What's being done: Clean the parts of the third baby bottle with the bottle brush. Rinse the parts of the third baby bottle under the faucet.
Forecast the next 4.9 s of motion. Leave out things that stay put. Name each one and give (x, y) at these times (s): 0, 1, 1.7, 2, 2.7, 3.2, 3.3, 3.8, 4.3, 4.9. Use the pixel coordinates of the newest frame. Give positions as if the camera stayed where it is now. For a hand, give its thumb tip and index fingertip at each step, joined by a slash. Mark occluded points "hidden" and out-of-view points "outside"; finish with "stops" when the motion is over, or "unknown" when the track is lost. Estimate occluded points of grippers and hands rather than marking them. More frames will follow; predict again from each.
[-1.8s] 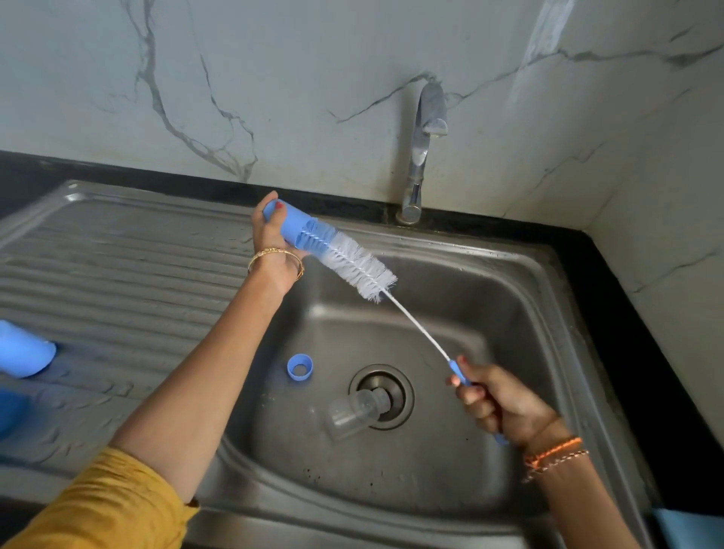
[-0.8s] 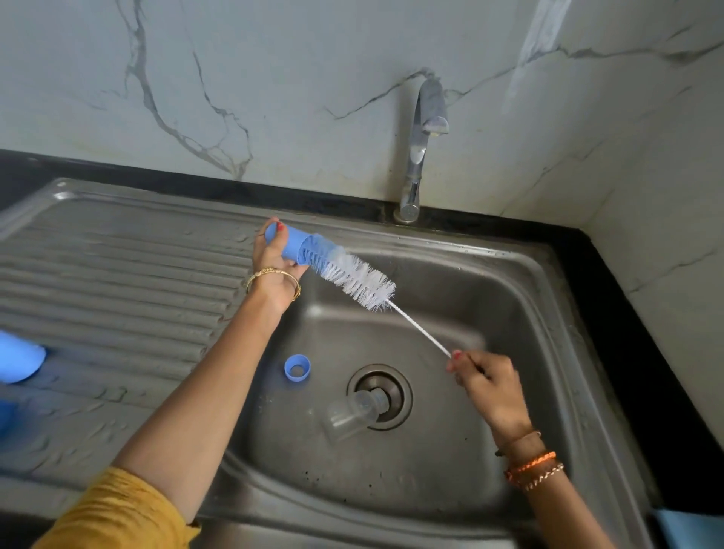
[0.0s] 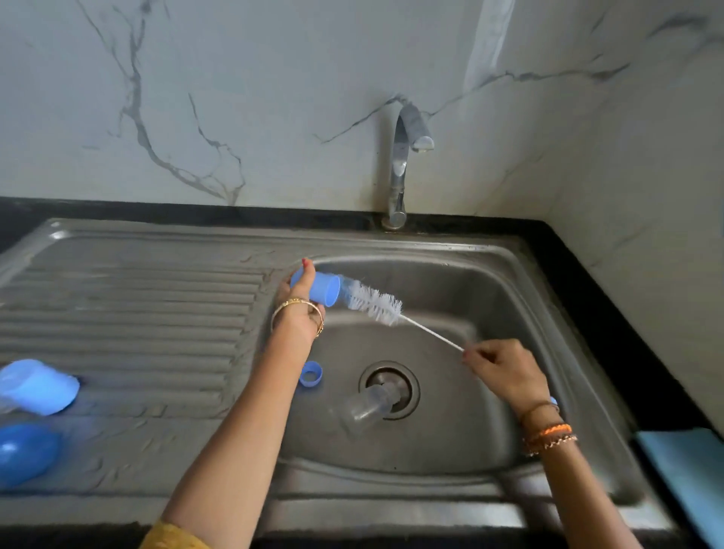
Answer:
blue and white bottle brush: (424, 328) (601, 305) stops
blue bottle cap: (318, 288) (392, 346) (368, 359) (362, 353) (354, 372) (361, 384) (362, 386) (370, 400) stops
clear baby bottle: (369, 408) (369, 408) (369, 408) (369, 408) (371, 407) (388, 381) (388, 367) (379, 319) (383, 273) (384, 272)
left hand: (308, 255)/(309, 271) (403, 335)/(393, 335) (382, 366)/(365, 352) (376, 359)/(361, 347) (363, 375)/(350, 352) (388, 361)/(372, 346) (399, 380)/(381, 353) (399, 342)/(374, 316) (398, 293)/(377, 269) (401, 289)/(380, 269)
right hand: (464, 352)/(467, 372) (629, 349)/(618, 346) (607, 342)/(624, 327) (459, 334)/(462, 316) (396, 395)/(391, 403) (407, 366)/(399, 368) (410, 357)/(403, 359) (417, 290)/(414, 286) (406, 214)/(395, 227) (397, 203)/(395, 208)

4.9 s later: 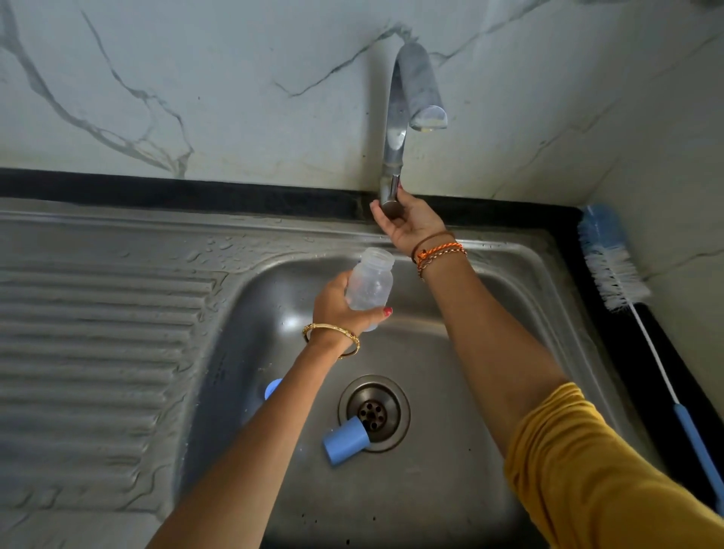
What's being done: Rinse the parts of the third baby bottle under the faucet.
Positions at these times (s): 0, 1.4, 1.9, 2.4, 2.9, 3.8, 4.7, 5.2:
clear baby bottle: (369, 285) (378, 294) (377, 292) (379, 296) (381, 278) (384, 253) (391, 292) (415, 279)
left hand: (390, 307)/(365, 276) (397, 323)/(376, 286) (394, 319)/(374, 285) (398, 316)/(367, 280) (360, 265)/(378, 275) (346, 231)/(361, 246) (343, 286)/(374, 302) (416, 236)/(409, 234)
right hand: (390, 188)/(387, 194) (386, 189)/(383, 192) (385, 188)/(385, 194) (388, 182)/(380, 196) (364, 246)/(379, 237) (373, 214)/(383, 220) (371, 248)/(399, 235) (417, 262)/(398, 262)

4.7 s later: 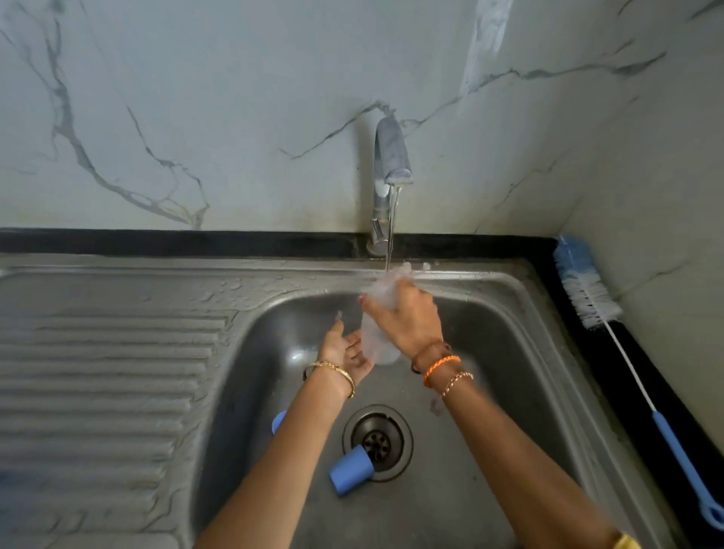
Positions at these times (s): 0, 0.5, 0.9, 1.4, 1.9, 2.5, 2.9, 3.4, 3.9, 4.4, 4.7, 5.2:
clear baby bottle: (382, 319) (405, 308) (389, 301) (370, 294) (376, 287) (375, 306) (372, 292) (402, 296) (360, 303) (407, 281) (397, 297) (357, 333)
left hand: (343, 318)/(371, 332) (403, 270)/(398, 268) (360, 261)/(361, 269) (359, 300)/(388, 310) (366, 285)/(374, 296) (344, 312)/(362, 322) (350, 309)/(375, 321) (412, 286)/(393, 260) (359, 298)/(337, 282) (395, 298)/(386, 276) (406, 316)/(388, 272) (381, 338)/(347, 300)
right hand: (364, 282)/(389, 270) (407, 293)/(391, 294) unknown

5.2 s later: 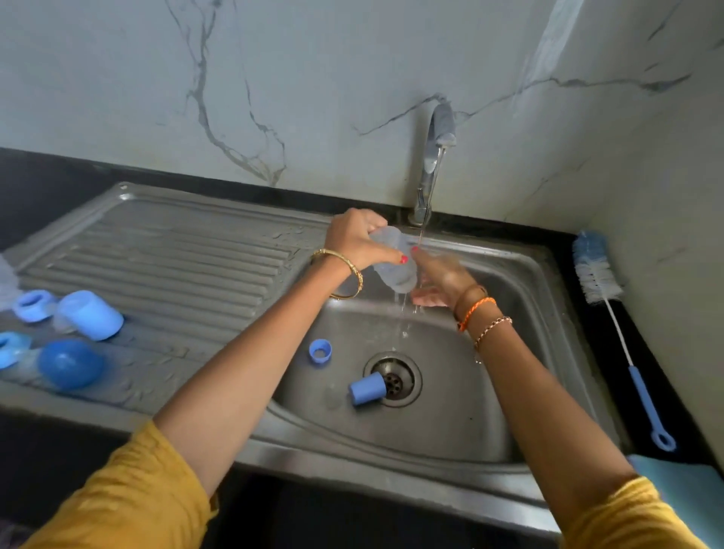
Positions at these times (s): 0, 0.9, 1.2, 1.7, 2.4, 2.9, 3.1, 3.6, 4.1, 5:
clear baby bottle: (395, 259) (401, 299) (396, 291) (296, 258) (20, 206) (34, 235) (30, 239) (11, 238) outside (5, 233)
left hand: (414, 256)/(392, 231) (401, 287)/(394, 267) (366, 290)/(371, 285) (282, 241)/(285, 240) (10, 176)/(22, 181) (19, 209)/(37, 214) (22, 212)/(38, 222) (8, 194)/(25, 212) (0, 204)/outside (316, 295)/(320, 311)
right hand: (409, 249)/(406, 264) (386, 311)/(407, 272) (377, 314)/(403, 278) (274, 280)/(305, 245) (22, 226)/(53, 195) (28, 255)/(55, 227) (31, 256)/(53, 233) (34, 258)/(63, 228) (31, 264)/(60, 231) (344, 322)/(345, 312)

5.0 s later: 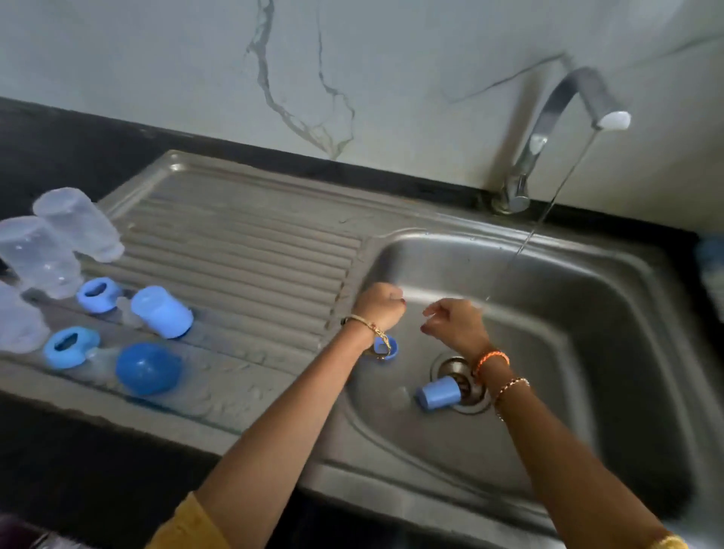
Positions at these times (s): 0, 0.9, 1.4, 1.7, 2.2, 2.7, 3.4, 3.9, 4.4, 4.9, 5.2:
blue bottle collar ring: (385, 346) (509, 279) (512, 274) (506, 270) (519, 276) (541, 271) (533, 243) (540, 233) (516, 339) (519, 334) (433, 281)
left hand: (406, 302)/(408, 318) (500, 279)/(509, 276) (499, 258)/(510, 270) (492, 254)/(505, 270) (512, 285)/(519, 266) (527, 265)/(529, 262) (505, 270)/(505, 248) (518, 273)/(515, 267) (478, 343)/(475, 340) (460, 335)/(460, 325) (378, 277)/(382, 272)
right hand: (425, 327)/(425, 315) (503, 278)/(493, 280) (517, 270)/(503, 278) (510, 283)/(499, 288) (516, 274)/(509, 271) (558, 264)/(552, 259) (510, 238)/(515, 233) (536, 219)/(523, 215) (505, 332)/(502, 331) (503, 337)/(512, 320) (422, 297)/(426, 259)

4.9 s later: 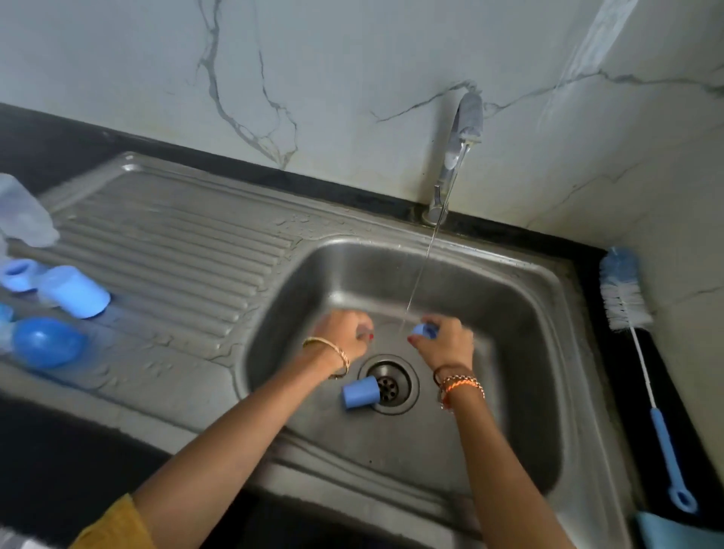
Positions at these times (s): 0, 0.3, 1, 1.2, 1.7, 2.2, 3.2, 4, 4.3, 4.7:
blue bottle collar ring: (424, 332) (329, 272) (89, 236) (76, 245) (62, 242) (60, 246) (60, 246) (60, 246) hidden hidden
clear bottle nipple: hidden hidden hidden hidden hidden hidden hidden (373, 321) (422, 265) (425, 251)
left hand: (366, 330)/(371, 322) (279, 268)/(287, 264) (17, 234)/(43, 213) (28, 248)/(54, 228) (31, 249)/(51, 237) (79, 229)/(106, 208) (338, 363)/(336, 356) (364, 325)/(361, 322) (412, 274)/(418, 270) (417, 269)/(423, 262)
right hand: (409, 334)/(422, 319) (316, 287)/(326, 253) (82, 253)/(89, 224) (81, 263)/(89, 231) (67, 265)/(75, 226) (125, 238)/(132, 207) (375, 371)/(375, 370) (380, 321)/(374, 329) (417, 274)/(414, 276) (417, 265)/(419, 260)

